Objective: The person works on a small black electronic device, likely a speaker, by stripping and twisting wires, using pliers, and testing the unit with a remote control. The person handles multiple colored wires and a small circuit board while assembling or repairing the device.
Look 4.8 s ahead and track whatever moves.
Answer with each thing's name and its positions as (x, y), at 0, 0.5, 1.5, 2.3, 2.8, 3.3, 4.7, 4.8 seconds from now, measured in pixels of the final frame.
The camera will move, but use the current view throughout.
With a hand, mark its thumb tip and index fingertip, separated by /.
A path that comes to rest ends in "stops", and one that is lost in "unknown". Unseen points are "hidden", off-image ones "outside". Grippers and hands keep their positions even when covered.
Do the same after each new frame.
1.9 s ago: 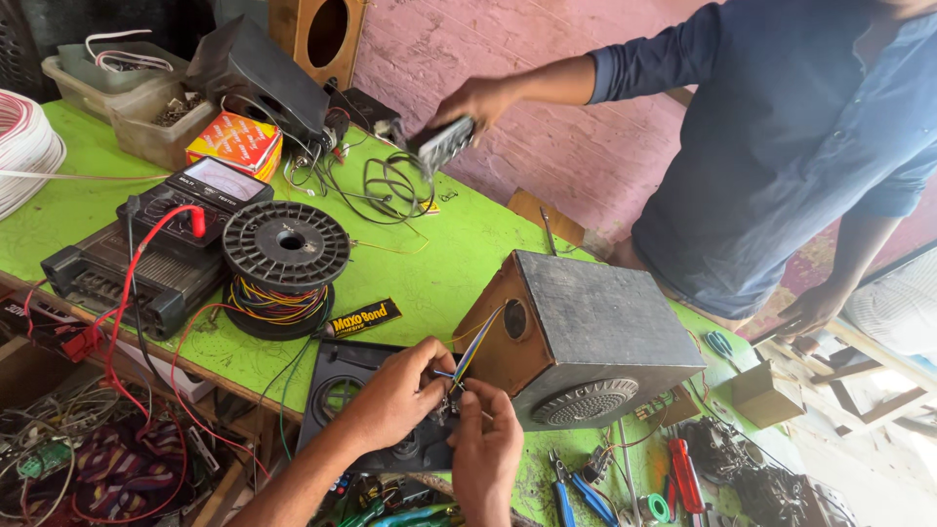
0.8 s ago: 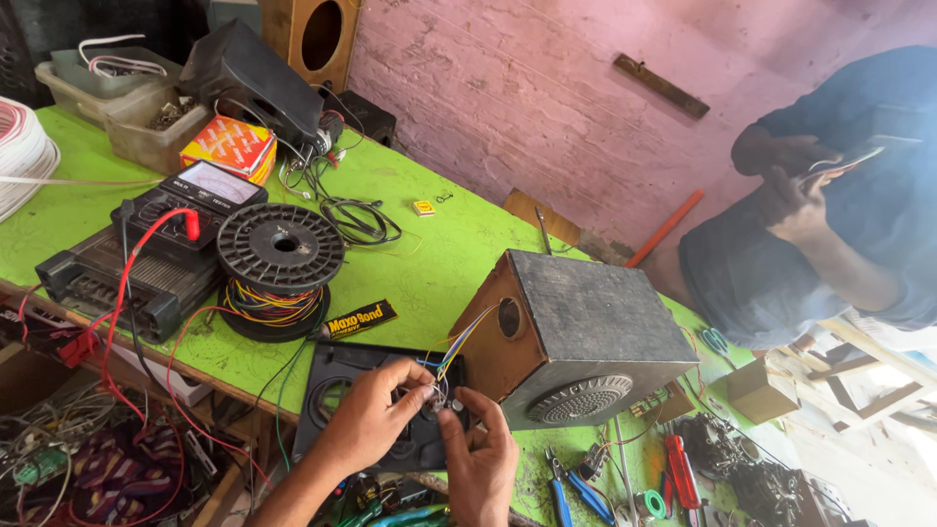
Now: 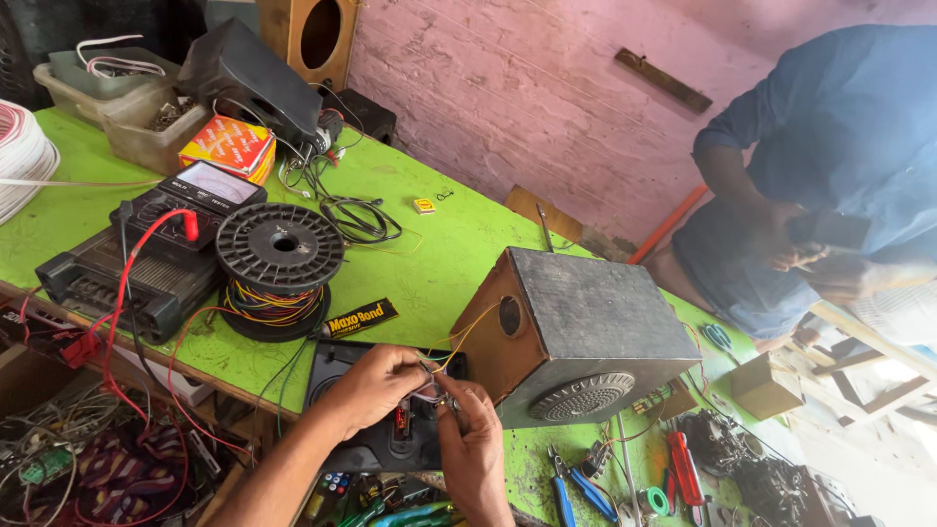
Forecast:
bundle of colored wires: (435, 378) (407, 384) (429, 370) (426, 369) (425, 366) (435, 366) (414, 373) (414, 373)
left hand: (425, 373)/(437, 381) (390, 371)/(391, 386) (421, 370)/(416, 365) (421, 367)/(425, 367) (421, 364)/(430, 365) (428, 366)/(433, 367) (406, 373)/(412, 363) (405, 373)/(411, 363)
right hand: (442, 409)/(436, 380) (423, 426)/(435, 398) (424, 394)/(438, 380) (422, 393)/(425, 377) (418, 382)/(425, 372) (430, 380)/(431, 374) (419, 384)/(419, 377) (418, 384)/(418, 377)

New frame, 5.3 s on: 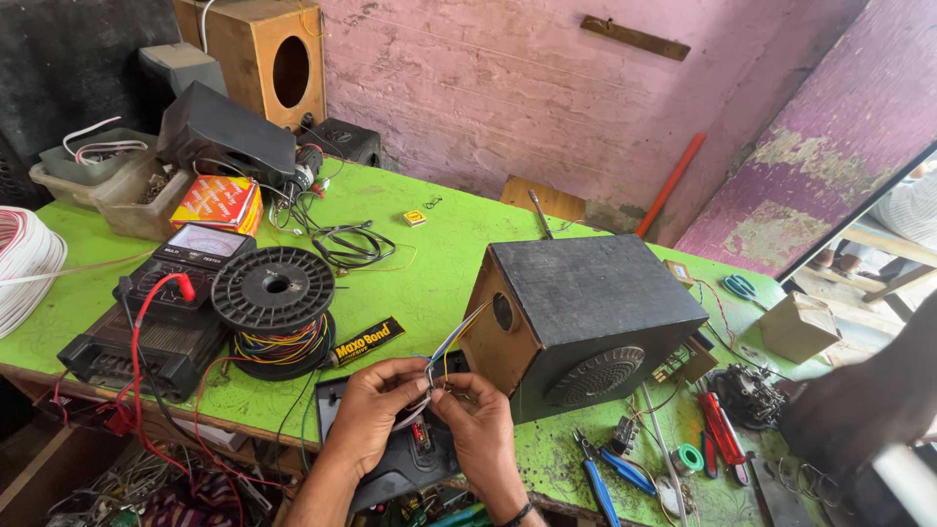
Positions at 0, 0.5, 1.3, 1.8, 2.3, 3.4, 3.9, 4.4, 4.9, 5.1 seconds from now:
right hand: (436, 393)/(437, 385) (437, 393)/(437, 387) (461, 421)/(471, 394) (508, 432)/(504, 430) (493, 438)/(494, 431) stops

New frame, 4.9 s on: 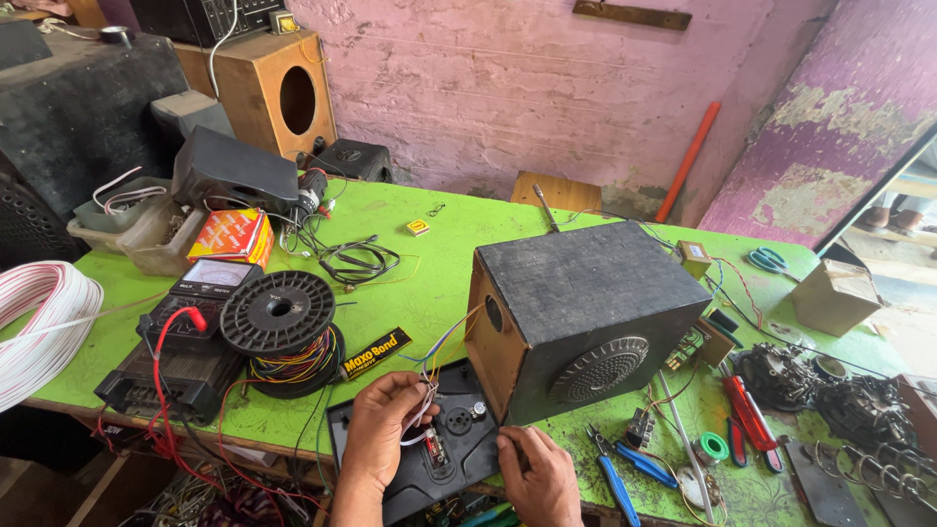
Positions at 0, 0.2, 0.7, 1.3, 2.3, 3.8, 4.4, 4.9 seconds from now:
right hand: (501, 441)/(504, 433) (502, 442)/(504, 434) (503, 441)/(504, 433) (501, 441)/(504, 434) (502, 442)/(505, 435) (469, 368)/(472, 364) (479, 374)/(477, 358) (462, 378)/(466, 349)

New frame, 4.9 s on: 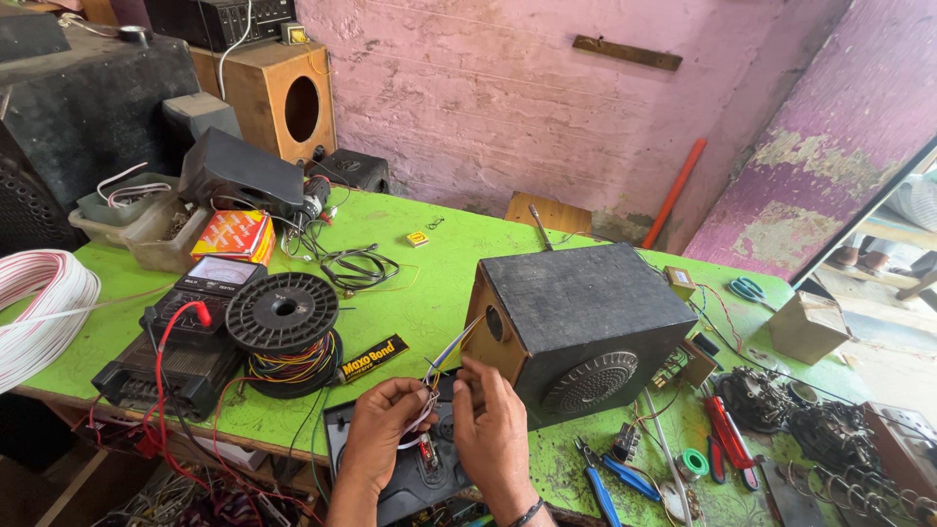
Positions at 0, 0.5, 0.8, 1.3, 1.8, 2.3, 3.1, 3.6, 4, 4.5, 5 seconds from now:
right hand: (459, 385)/(464, 357) (432, 369)/(427, 352) (434, 364)/(432, 346) (433, 369)/(426, 354) (437, 374)/(429, 372) (434, 375)/(427, 373) (440, 363)/(438, 359) stops

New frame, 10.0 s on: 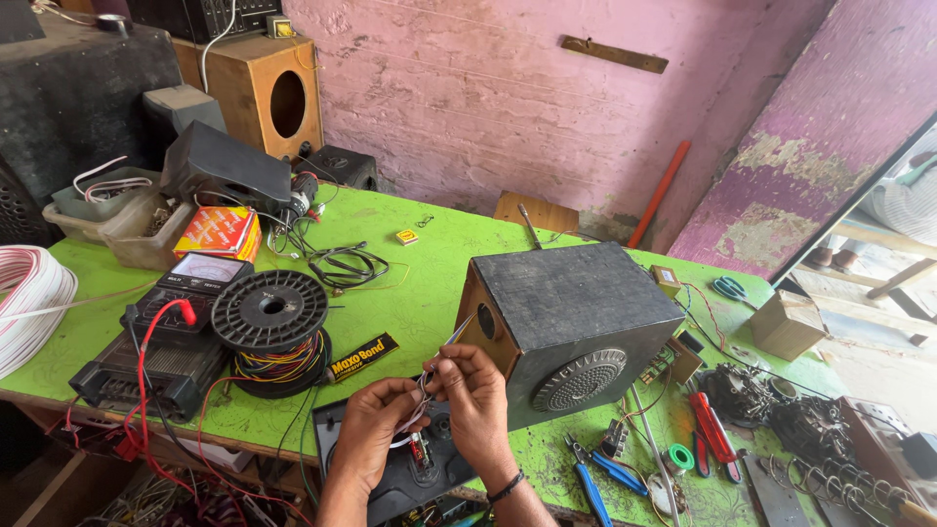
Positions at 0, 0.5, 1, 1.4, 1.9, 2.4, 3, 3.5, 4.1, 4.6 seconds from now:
black speaker front panel: (401, 448) (401, 448) (401, 448) (403, 451) (383, 431) (434, 398) (419, 404) (438, 385) stops
bundle of colored wires: (423, 385) (424, 387) (422, 392) (415, 389) (451, 334) stops
left hand: (416, 392)/(420, 394) (411, 390)/(416, 393) (411, 387)/(414, 390) (410, 387)/(411, 388) (269, 450)/(245, 432) (392, 428)/(375, 395) (377, 435)/(357, 408) (388, 431)/(367, 399) stops
right hand: (445, 363)/(439, 355) (462, 391)/(476, 355) (483, 471)/(481, 458) (422, 516)/(430, 475) (454, 471)/(463, 443) (490, 424)/(497, 398) (699, 509)/(701, 495) outside outside outside

